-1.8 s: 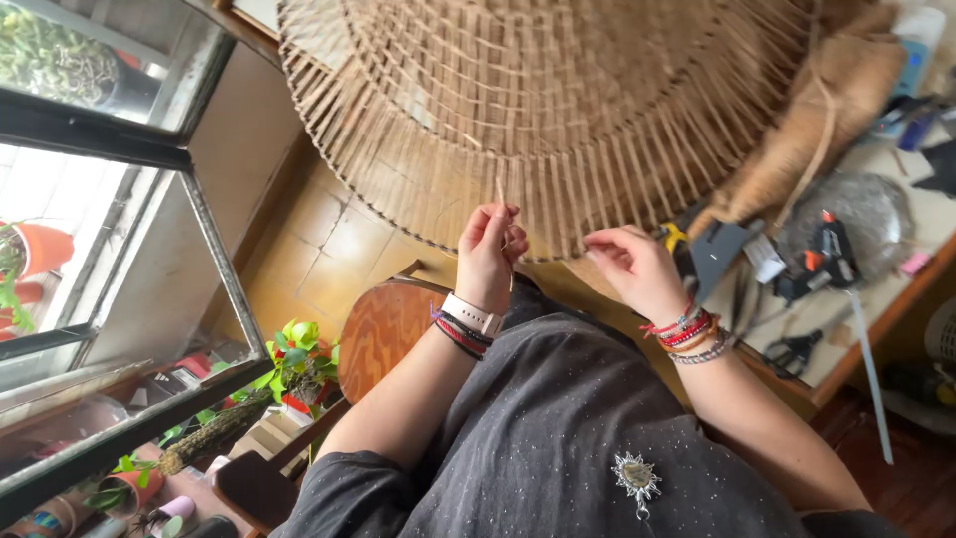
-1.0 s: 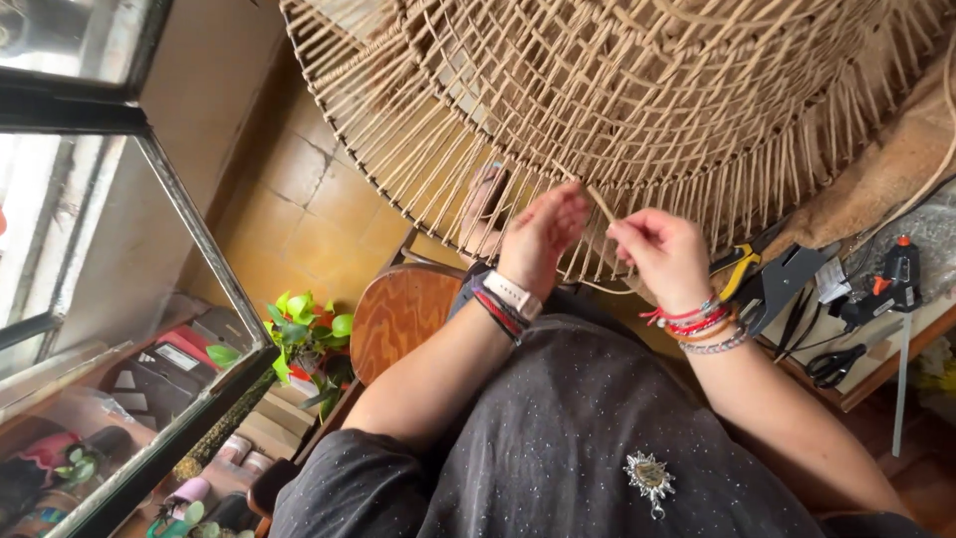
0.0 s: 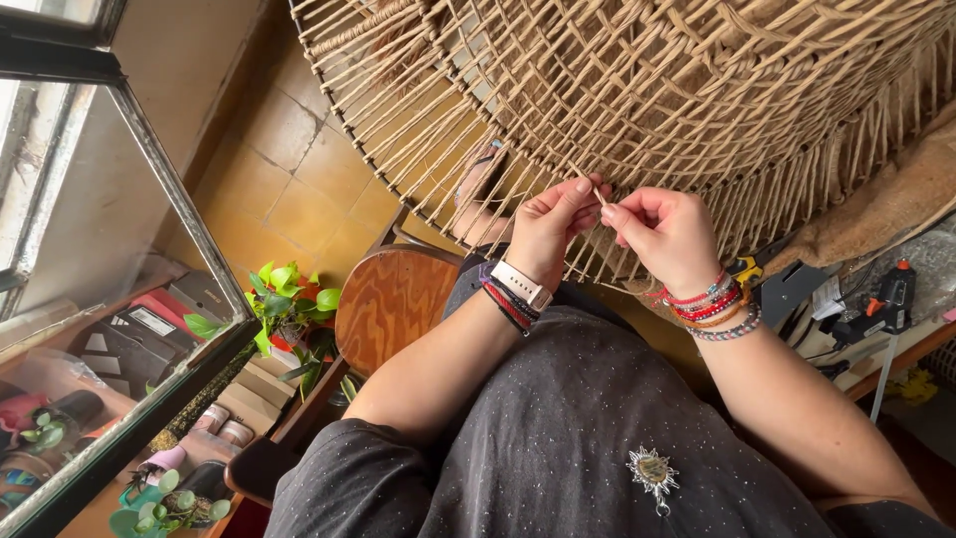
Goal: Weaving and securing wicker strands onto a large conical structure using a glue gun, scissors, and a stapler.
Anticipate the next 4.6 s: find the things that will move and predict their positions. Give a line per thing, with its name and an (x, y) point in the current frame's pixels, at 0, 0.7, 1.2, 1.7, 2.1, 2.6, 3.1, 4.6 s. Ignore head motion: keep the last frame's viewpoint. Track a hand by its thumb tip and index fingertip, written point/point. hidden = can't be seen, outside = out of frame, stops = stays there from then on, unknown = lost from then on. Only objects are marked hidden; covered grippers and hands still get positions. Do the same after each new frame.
yellow and black pliers: (745, 265) (745, 265) (745, 265) (745, 265) (739, 268) (690, 271) (644, 209) (625, 203)
loose wicker strand: (603, 203) (600, 208) (590, 212) (583, 215) (581, 229) (571, 222) (567, 214) (558, 206)
left hand: (580, 185)/(597, 180) (582, 187)/(593, 181) (567, 183)/(578, 180) (565, 181)/(573, 178) (572, 186)/(580, 183) (563, 188)/(568, 184) (564, 192)/(573, 186) (552, 191)/(556, 195)
right hand: (609, 209)/(610, 220) (604, 217)/(606, 221) (711, 274)/(752, 259) (687, 283)/(790, 253) (713, 269)/(786, 255) (692, 322)/(675, 303) (682, 243)/(661, 208) (648, 225)/(650, 215)

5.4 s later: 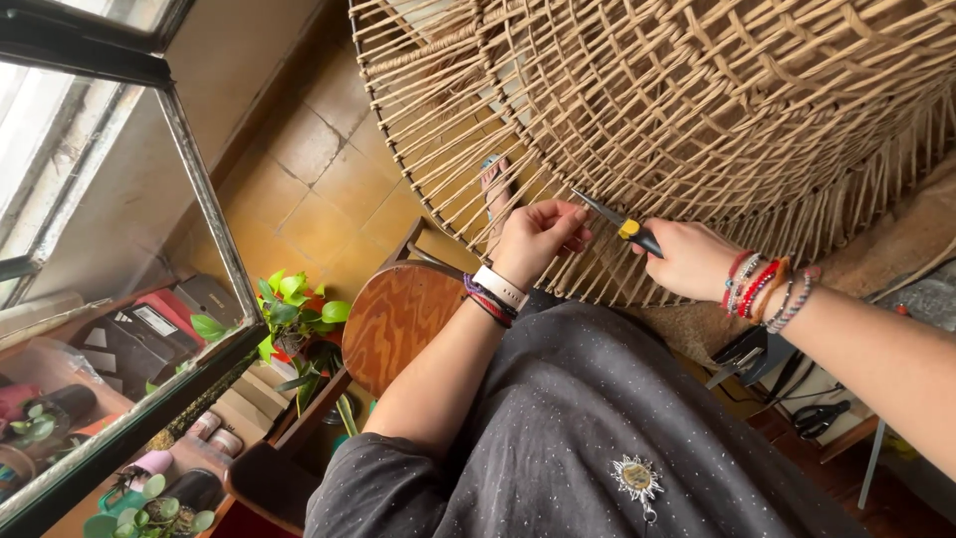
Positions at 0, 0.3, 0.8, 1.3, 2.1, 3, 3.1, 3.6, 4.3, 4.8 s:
yellow and black pliers: (629, 229) (629, 230) (626, 230) (623, 235) (662, 274) (789, 355) (803, 336) (823, 326) stops
dark gray stapler: (750, 353) (750, 353) (750, 353) (750, 353) (750, 353) (811, 340) (802, 331) (789, 327) (659, 249) (639, 252)
loose wicker strand: (583, 227) (583, 228) (583, 228) (583, 231) (594, 242) hidden hidden hidden (585, 230) (584, 219)
left hand: (579, 213)/(587, 217) (583, 214)/(589, 219) (583, 212)/(588, 220) (581, 220)/(583, 227) (604, 231)/(587, 207) (799, 375)/(816, 295) (803, 358)/(816, 281) (820, 385)/(815, 278) (575, 221)/(581, 222) (579, 221)/(580, 220)
right hand: (655, 258)/(648, 252) (659, 254)/(653, 250) (661, 254)/(651, 240) (667, 266)/(662, 257) (683, 300)/(679, 271) (755, 374)/(770, 373) (766, 354)/(800, 355) (727, 364)/(738, 326) (659, 282)/(673, 272) (637, 280)/(649, 270)

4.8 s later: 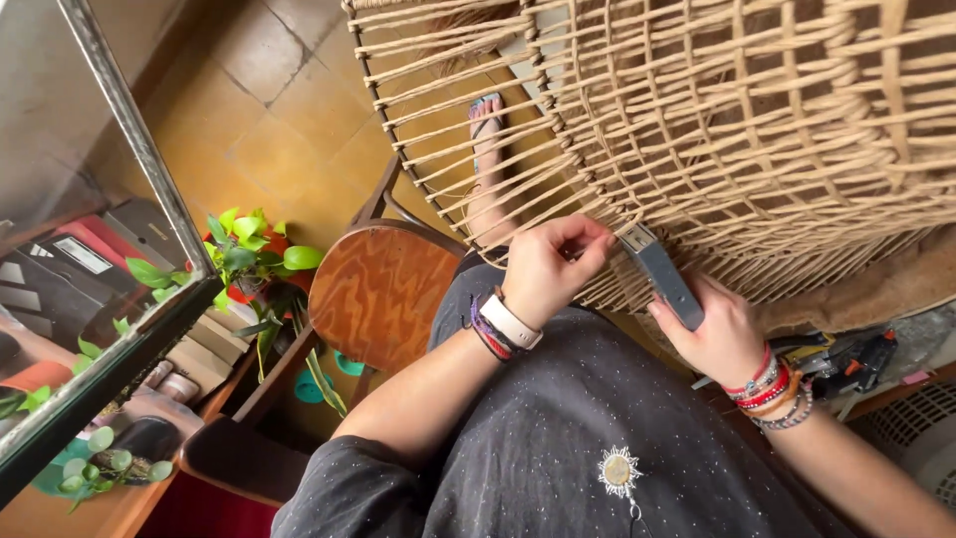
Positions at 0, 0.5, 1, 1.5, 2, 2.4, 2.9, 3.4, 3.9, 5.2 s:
yellow and black pliers: (814, 339) (814, 339) (814, 339) (814, 339) (814, 339) (814, 339) (814, 339) (816, 328) (730, 332) (656, 305)
dark gray stapler: (662, 276) (659, 277) (659, 277) (657, 278) (681, 312) (748, 357) (776, 349) (767, 328) stops
loose wicker strand: (612, 242) (609, 239) (612, 238) (614, 238) (628, 247) hidden hidden hidden (618, 266) (626, 252)
left hand: (607, 245)/(607, 241) (607, 241)/(603, 233) (609, 239)/(605, 235) (609, 242)/(606, 242) (619, 240)/(631, 240) (747, 367)/(767, 341) (754, 354)/(799, 330) (777, 383)/(812, 373) (600, 236)/(606, 225) (620, 242)/(623, 239)
right hand: (655, 306)/(668, 294) (643, 304)/(669, 292) (638, 314)/(674, 286) (647, 314)/(669, 299) (672, 345)/(691, 317) (714, 382)/(740, 370) (798, 356)/(853, 369) (798, 326)/(797, 329) (710, 369)/(704, 319) (665, 343)/(683, 287)

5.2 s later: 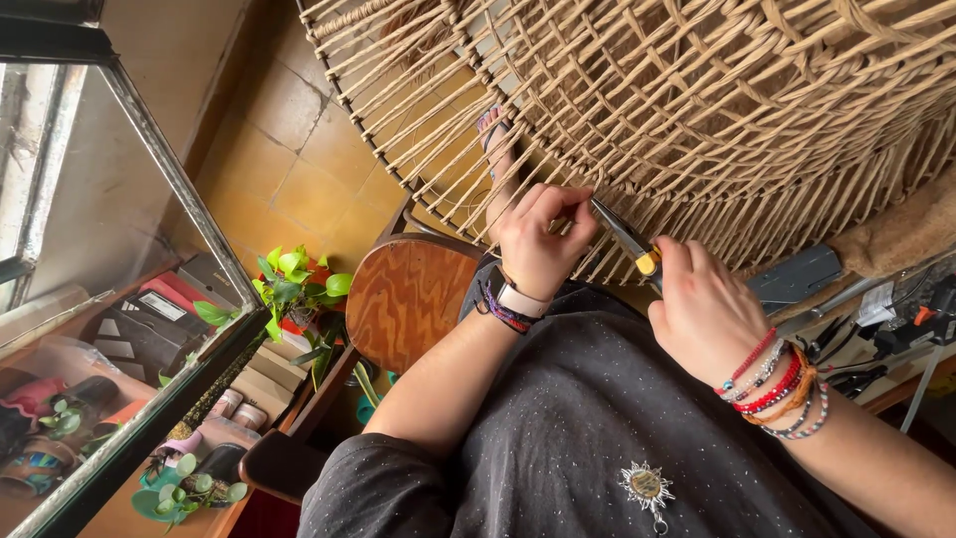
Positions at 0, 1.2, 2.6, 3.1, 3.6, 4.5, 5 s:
yellow and black pliers: (647, 262) (656, 258) (654, 241) (702, 287) (801, 351) (840, 301) (840, 301)
dark gray stapler: (792, 281) (792, 281) (792, 281) (792, 281) (805, 282) (716, 282) (661, 239)
left hand: (584, 197)/(585, 192) (585, 203)/(588, 197) (581, 202)/(590, 198) (569, 225)/(579, 200) (792, 343)/(829, 278) (740, 328)/(729, 270) (579, 212)/(582, 218)
right hand: (664, 300)/(673, 240) (676, 294)/(683, 235) (665, 278)/(631, 266) (726, 295)/(716, 247) (776, 361)/(794, 345) (717, 345)/(689, 301) (664, 270)/(674, 237)

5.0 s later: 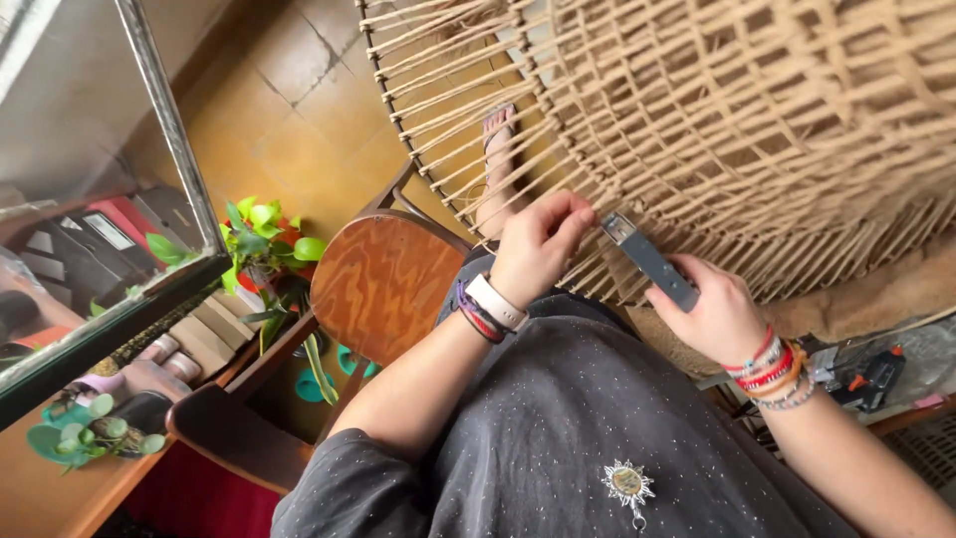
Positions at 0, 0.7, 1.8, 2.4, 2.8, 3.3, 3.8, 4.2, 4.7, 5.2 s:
yellow and black pliers: (792, 355) (792, 355) (792, 355) (792, 355) (792, 355) (792, 355) (897, 425) (760, 341) (656, 282) (653, 283)
dark gray stapler: (651, 262) (648, 253) (652, 254) (661, 274) (725, 326) (767, 339) (765, 338) (772, 326) stops
loose wicker strand: (595, 221) (593, 205) (597, 202) (613, 210) hidden hidden hidden hidden (611, 221) (621, 207)
left hand: (587, 215)/(587, 222) (588, 208)/(585, 209) (594, 207)/(592, 210) (600, 221)/(612, 206) (670, 281)/(680, 248) (768, 358)/(765, 323) (752, 348)/(778, 300) (682, 315)/(701, 312) (610, 220)/(601, 209) (621, 213)/(616, 205)
right hand: (652, 290)/(666, 261) (642, 273)/(658, 252) (640, 272)/(663, 269) (653, 303)/(671, 279) (701, 357)/(721, 339) (772, 391)/(822, 392) (865, 432)/(874, 414) (741, 362)/(732, 336) (650, 331)/(649, 295) (652, 330)/(679, 274)

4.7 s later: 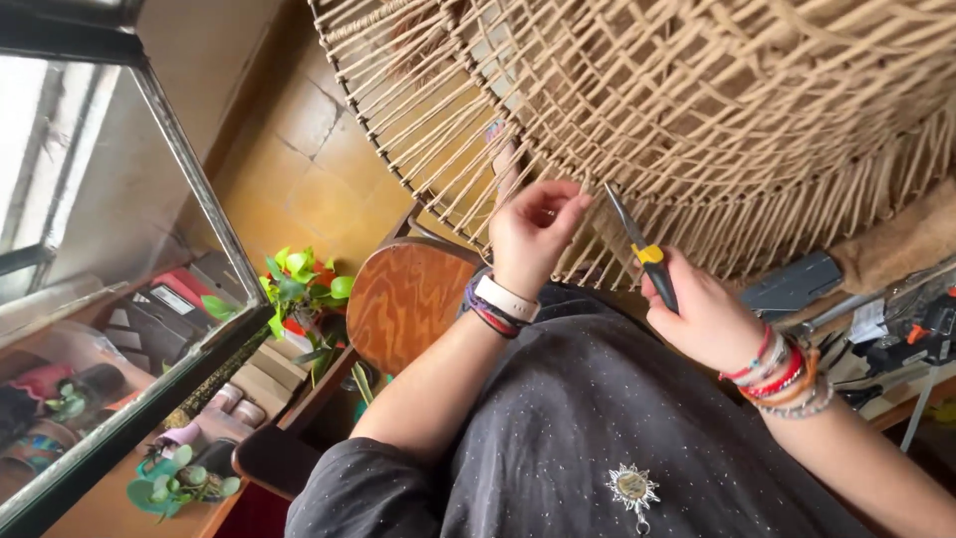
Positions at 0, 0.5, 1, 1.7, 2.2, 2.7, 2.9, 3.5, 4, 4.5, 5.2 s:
yellow and black pliers: (647, 254) (642, 256) (644, 255) (637, 257) (651, 250) (653, 259) (662, 244) (653, 239) (650, 274) (745, 392) (841, 435)
loose wicker strand: (587, 202) (590, 186) (584, 178) (582, 181) (586, 184) (588, 193) (587, 196) (583, 196) (583, 200) hidden hidden
left hand: (585, 202)/(576, 193) (590, 192)/(584, 185) (582, 187)/(581, 176) (576, 189)/(577, 173) (576, 184)/(577, 181) (580, 194)/(584, 191) (578, 201)/(585, 195) (571, 201)/(579, 196) (575, 200)/(584, 194) (742, 385)/(745, 369) (825, 371)/(851, 383)
right hand: (651, 305)/(645, 268) (652, 302)/(669, 242) (666, 298)/(679, 264) (650, 306)/(631, 280) (673, 290)/(680, 262) (674, 295)/(686, 255) (681, 282)/(691, 230) (677, 278)/(687, 216) (671, 312)/(649, 307) (759, 427)/(755, 381) (808, 442)/(812, 432)

